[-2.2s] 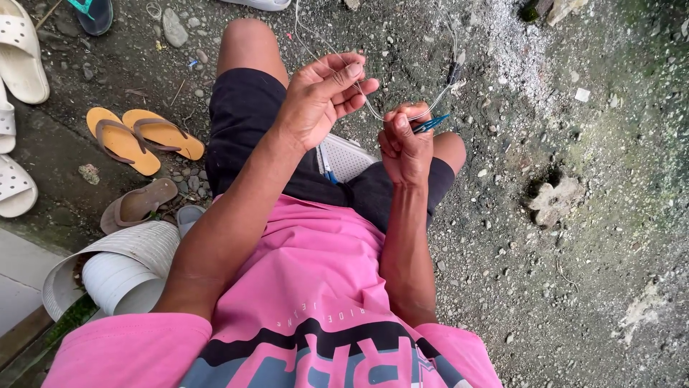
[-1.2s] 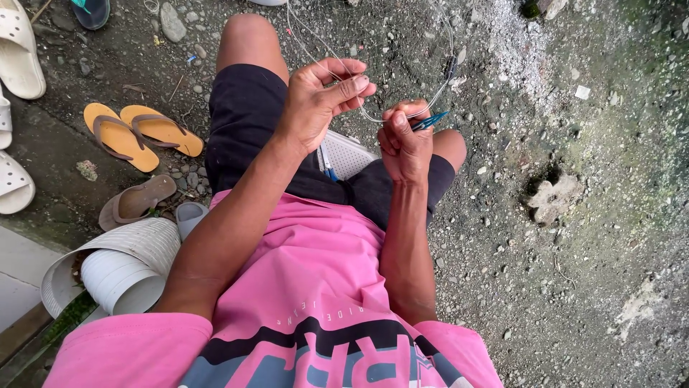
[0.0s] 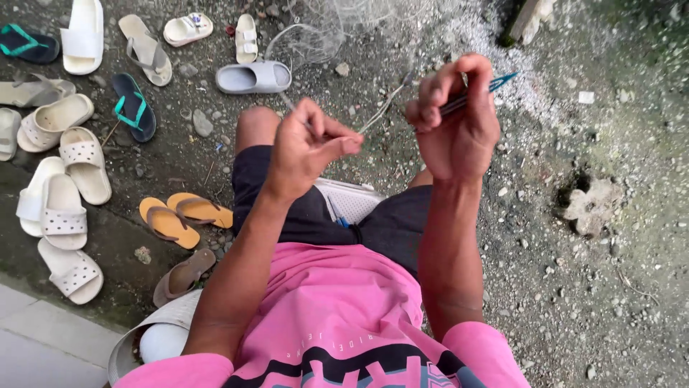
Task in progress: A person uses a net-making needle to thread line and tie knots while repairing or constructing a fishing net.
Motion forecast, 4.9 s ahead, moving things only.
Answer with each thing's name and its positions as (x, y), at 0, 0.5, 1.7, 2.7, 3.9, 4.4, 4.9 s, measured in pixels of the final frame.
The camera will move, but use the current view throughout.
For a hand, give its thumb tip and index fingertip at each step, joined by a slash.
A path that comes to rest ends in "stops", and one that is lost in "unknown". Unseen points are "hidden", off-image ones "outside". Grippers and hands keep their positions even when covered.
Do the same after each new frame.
blue netting needle: (474, 94) (388, 96) (382, 161) (361, 139) (333, 177) (343, 144) (337, 150)
clear fishing net with white cord: (364, 129) (338, 129) (325, 126) (329, 136) (333, 134) (325, 130) (306, 125)
left hand: (361, 142)/(323, 133) (369, 131)/(336, 134) (320, 133)/(285, 130) (306, 130)/(290, 133) (324, 143)/(305, 145) (321, 140)/(304, 144) (306, 137)/(293, 146)
right hand: (484, 79)/(460, 67) (396, 74)/(376, 73) (338, 136)/(338, 128) (342, 134)/(340, 115) (328, 173)/(351, 133) (339, 152)/(343, 136) (332, 176)/(337, 150)

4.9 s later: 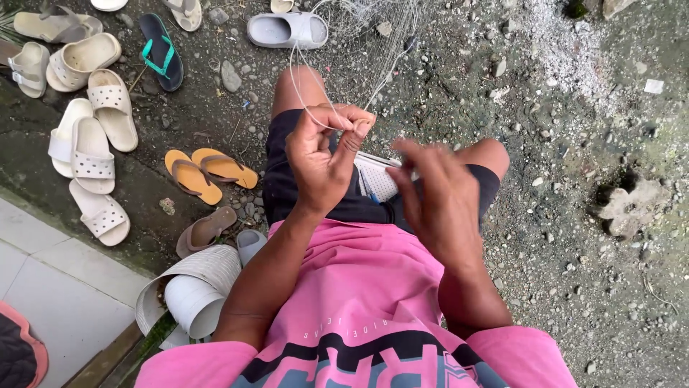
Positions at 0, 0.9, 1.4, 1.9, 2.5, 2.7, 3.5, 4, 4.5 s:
blue netting needle: (404, 143) (393, 161) (394, 108) (383, 106) (360, 98) (350, 99) (353, 259) (512, 191) (405, 103)
clear fishing net with white cord: (367, 108) (361, 100) (360, 118) (350, 108) (344, 101) (365, 100) (358, 129) (352, 107) (378, 140)
left hand: (366, 121)/(349, 130) (368, 120)/(328, 122) (344, 106)/(324, 120) (354, 97)/(335, 113) (355, 91)/(338, 103) (343, 88)/(331, 104) (349, 115)/(323, 121) (320, 106)/(319, 102) (347, 120)/(338, 121)
right hand: (389, 169)/(400, 141) (389, 163)/(363, 149) (372, 106)/(380, 98) (368, 114)/(384, 97) (350, 115)/(354, 87) (340, 115)/(329, 128) (343, 236)/(329, 218) (525, 220)/(508, 148) (403, 91)/(408, 66)

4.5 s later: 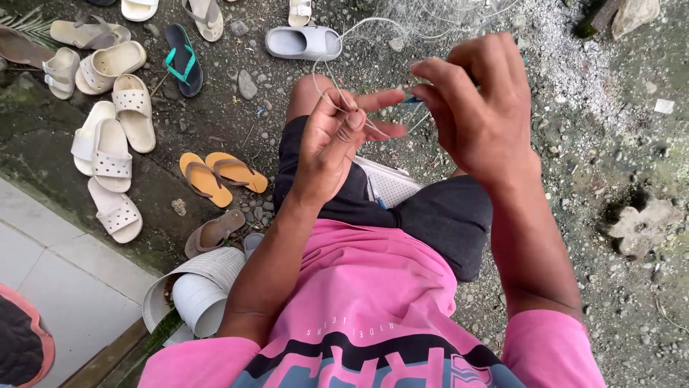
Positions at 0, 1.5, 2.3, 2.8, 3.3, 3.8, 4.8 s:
blue netting needle: (416, 100) hidden (426, 119) (530, 143) (480, 137) (412, 126) (407, 109)
clear fishing net with white cord: (390, 136) (400, 115) (395, 125) (406, 128) (404, 119) (405, 116) (377, 132)
left hand: (361, 116)/(352, 117) (396, 137)/(373, 119) (393, 149)/(354, 133) (389, 107)/(384, 95) (365, 99)/(365, 114) (375, 111)/(356, 124) (352, 106)/(357, 118)
right hand: (415, 88)/(419, 66) (409, 286)/(430, 220) (406, 116)/(408, 108) (536, 146)/(516, 145) (453, 147)/(446, 148) (425, 134)/(405, 130) (396, 104)/(400, 99)

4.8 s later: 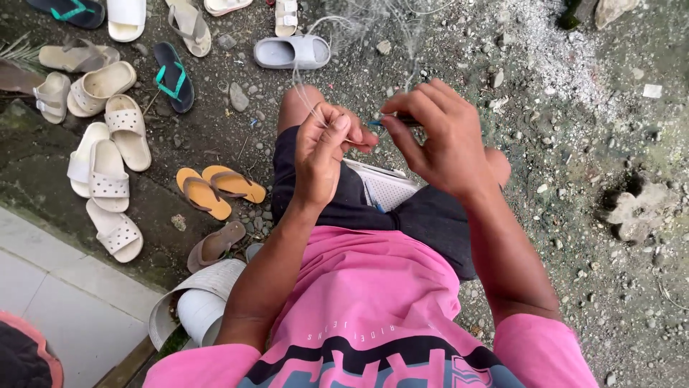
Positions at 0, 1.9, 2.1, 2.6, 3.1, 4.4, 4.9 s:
blue netting needle: (396, 121) (535, 106) (401, 131) outside outside (365, 93) (346, 102)
clear fishing net with white cord: (368, 144) (338, 104) (345, 94) (345, 93) (343, 94) (356, 113) (339, 84)
left hand: (342, 120)/(348, 131) (316, 106)/(309, 105) (318, 107)/(312, 105) (322, 101)/(319, 97) (325, 94)/(321, 92) (338, 118)/(328, 105) (342, 98)/(338, 78)
right hand: (384, 117)/(389, 112) (483, 116)/(448, 98) (384, 139)/(388, 118) (405, 1)/(390, 4) outside (369, 80)/(376, 74) (361, 96)/(356, 90)

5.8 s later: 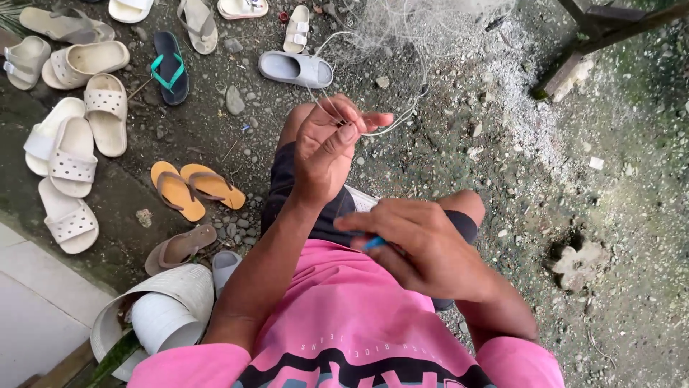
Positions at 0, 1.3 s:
blue netting needle: (375, 244) (481, 113)
left hand: (353, 131)/(356, 125) (357, 145)/(341, 143)
right hand: (359, 245)/(341, 224) (481, 121)/(465, 116)

